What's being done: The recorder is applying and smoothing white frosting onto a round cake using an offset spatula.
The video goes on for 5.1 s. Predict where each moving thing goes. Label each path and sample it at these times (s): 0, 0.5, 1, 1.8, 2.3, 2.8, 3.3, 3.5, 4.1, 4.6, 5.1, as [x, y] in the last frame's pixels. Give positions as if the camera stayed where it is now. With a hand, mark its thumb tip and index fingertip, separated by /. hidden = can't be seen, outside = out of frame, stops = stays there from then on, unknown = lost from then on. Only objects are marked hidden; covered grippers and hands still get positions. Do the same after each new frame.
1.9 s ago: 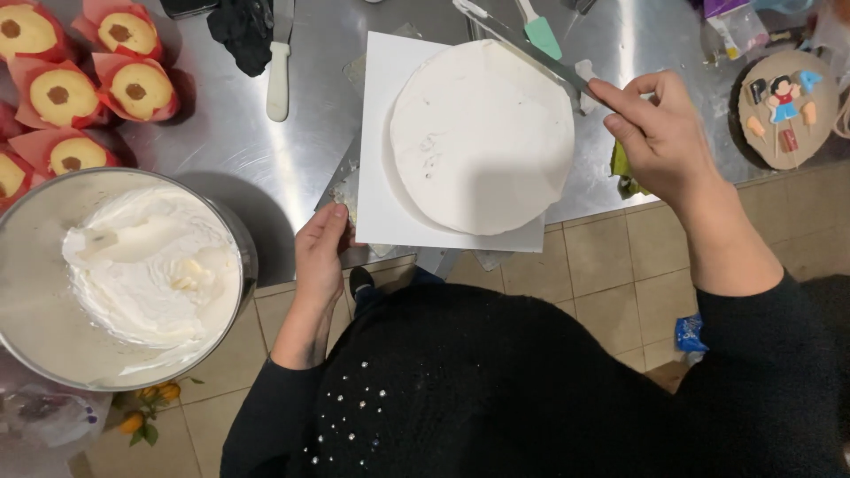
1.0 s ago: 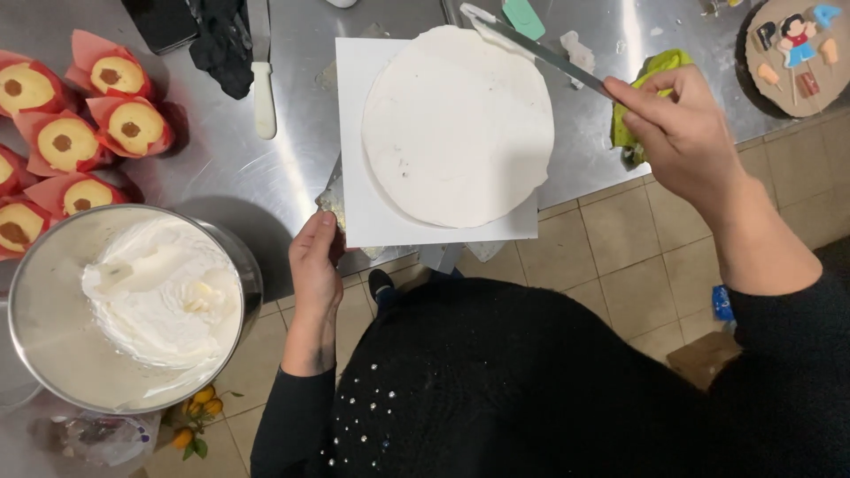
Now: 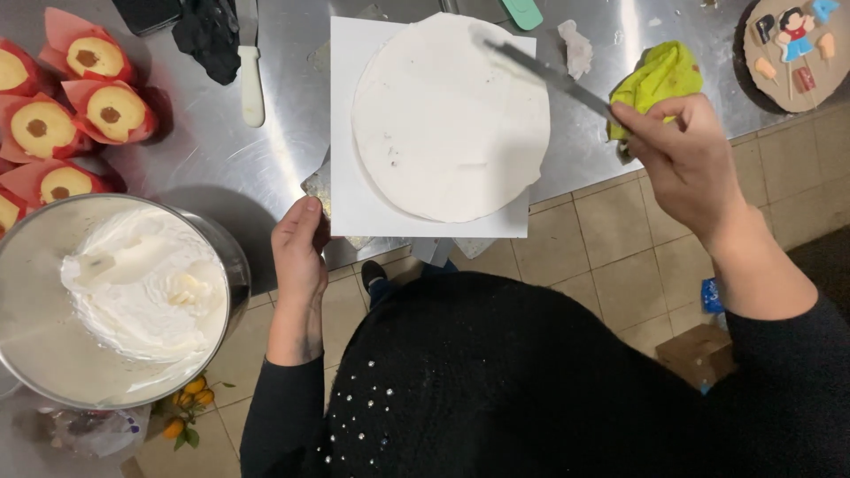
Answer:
long metal icing spatula with dark wooden handle: [574, 88] [524, 194] [580, 96] [538, 92] [471, 163] [463, 40] [547, 135] [488, 173] [186, 267] [229, 239] [622, 73]
round white frosted cake on square board: [449, 119] [449, 110] [429, 114] [404, 124] [396, 129] [379, 142] [352, 163] [322, 191] [242, 253] [242, 253] [380, 154]
left hand: [310, 201]/[330, 202] [326, 220]/[341, 227] [285, 188]/[308, 175] [404, 265]/[401, 227] [402, 263]/[406, 230] [265, 151]/[284, 127] [282, 179]/[293, 161] [316, 193]/[330, 174] [389, 161]/[408, 154] [353, 177]/[378, 168] [299, 157]/[323, 160]
right hand: [626, 150]/[611, 126] [601, 228]/[581, 200] [628, 174]/[614, 144] [587, 179]/[574, 145] [551, 212]/[521, 184] [546, 86]/[527, 55] [613, 217]/[590, 187] [573, 227]/[549, 196] [232, 262]/[223, 245] [283, 215]/[257, 202] [688, 157]/[680, 114]

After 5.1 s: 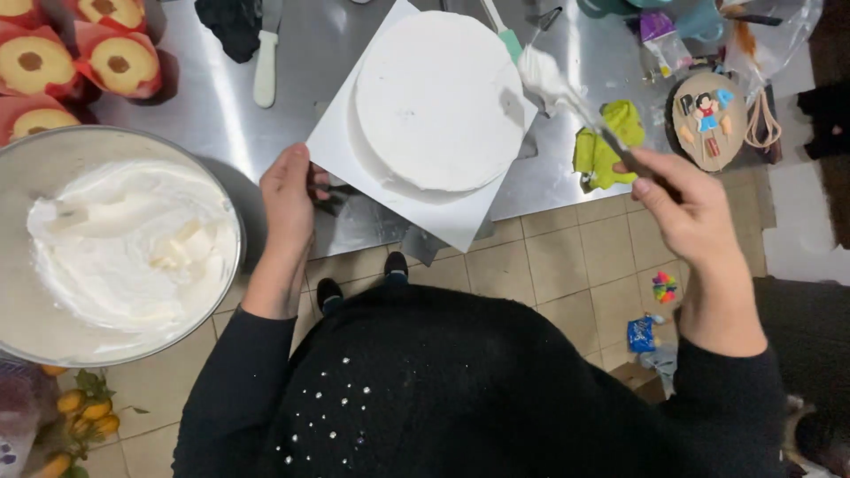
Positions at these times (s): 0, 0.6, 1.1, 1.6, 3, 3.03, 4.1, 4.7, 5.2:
long metal icing spatula with dark wooden handle: [590, 117] [581, 138] [563, 138] [561, 116] [455, 196] [458, 187] [174, 237] [231, 193] [501, 189]
round white frosted cake on square board: [436, 105] [514, 104] [508, 97] [500, 98] [394, 90] [391, 90] [297, 158] [297, 158] [356, 116]
left hand: [301, 148]/[323, 156] [317, 123]/[335, 144] [318, 121]/[336, 144] [318, 120]/[335, 145] [321, 206]/[339, 191] [322, 210]/[341, 194] [399, 233]/[410, 218] [387, 230]/[396, 203] [336, 231]/[349, 208]
right hand: [637, 187]/[631, 154] [615, 176]/[613, 152] [608, 173]/[599, 148] [595, 150]/[591, 129] [516, 236]/[502, 204] [519, 236]/[504, 205] [236, 267]/[212, 231] [301, 171]/[281, 168] [557, 232]/[539, 201]

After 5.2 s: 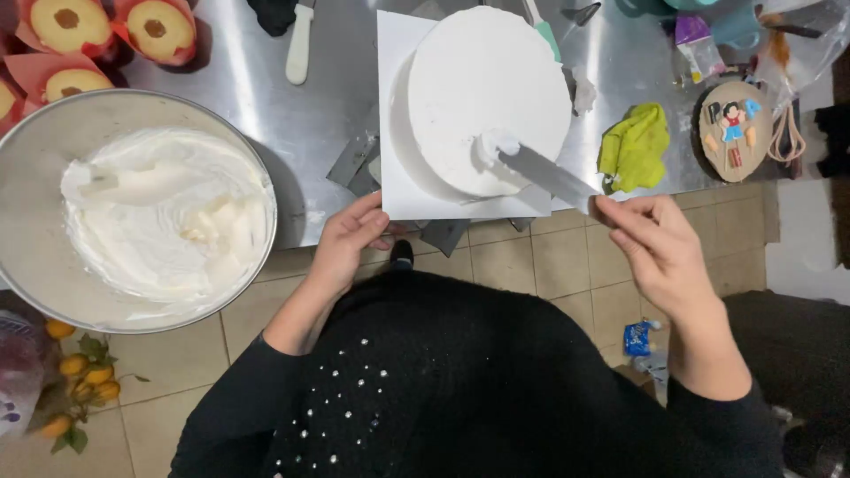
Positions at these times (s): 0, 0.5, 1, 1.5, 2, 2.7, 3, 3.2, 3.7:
long metal icing spatula with dark wooden handle: [560, 183] [549, 181] [576, 92] [602, 87] [570, 58] [516, 75] [576, 158] [624, 94] [560, 164]
round white frosted cake on square board: [483, 105] [485, 99] [480, 102] [534, 88] [562, 72] [537, 87] [539, 83] [543, 85] [526, 93]
left hand: [383, 215]/[394, 191] [380, 217]/[391, 195] [377, 216]/[388, 195] [382, 209]/[390, 188] [361, 150]/[371, 140] [357, 117]/[372, 112] [358, 102]/[375, 98] stops
right hand: [615, 229]/[602, 198] [604, 206]/[595, 183] [607, 157]/[600, 131] [626, 155]/[625, 123] [623, 102]/[613, 77] [593, 92]/[577, 70] [629, 168]/[614, 155] [662, 134]/[654, 115] [623, 165]/[607, 150]

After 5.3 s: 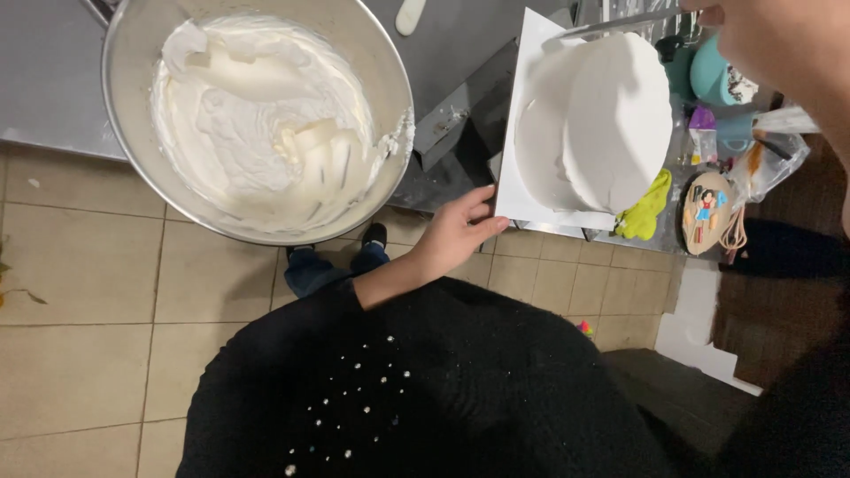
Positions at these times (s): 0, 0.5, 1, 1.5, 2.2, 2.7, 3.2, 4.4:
long metal icing spatula with dark wooden handle: [637, 20] [618, 47] [611, 92] [609, 132] [627, 178] [632, 163] [633, 199] [626, 134]
round white frosted cake on square board: [600, 123] [598, 131] [601, 134] [602, 128] [609, 126] [620, 136] [621, 146] [624, 162]
left hand: [503, 219]/[502, 185] [499, 218]/[498, 188] [494, 199]/[493, 171] [482, 157]/[482, 136] [485, 67]/[486, 50] [480, 195]/[494, 204] [457, 149]/[470, 134] [487, 224]/[505, 216]
right hand: [747, 19]/[732, 9] [697, 40]/[664, 31] [696, 101]/[658, 84] [714, 147]/[656, 115] [711, 197]/[670, 164] [702, 173]/[678, 153] [711, 215]/[677, 187] [706, 150]/[669, 124]

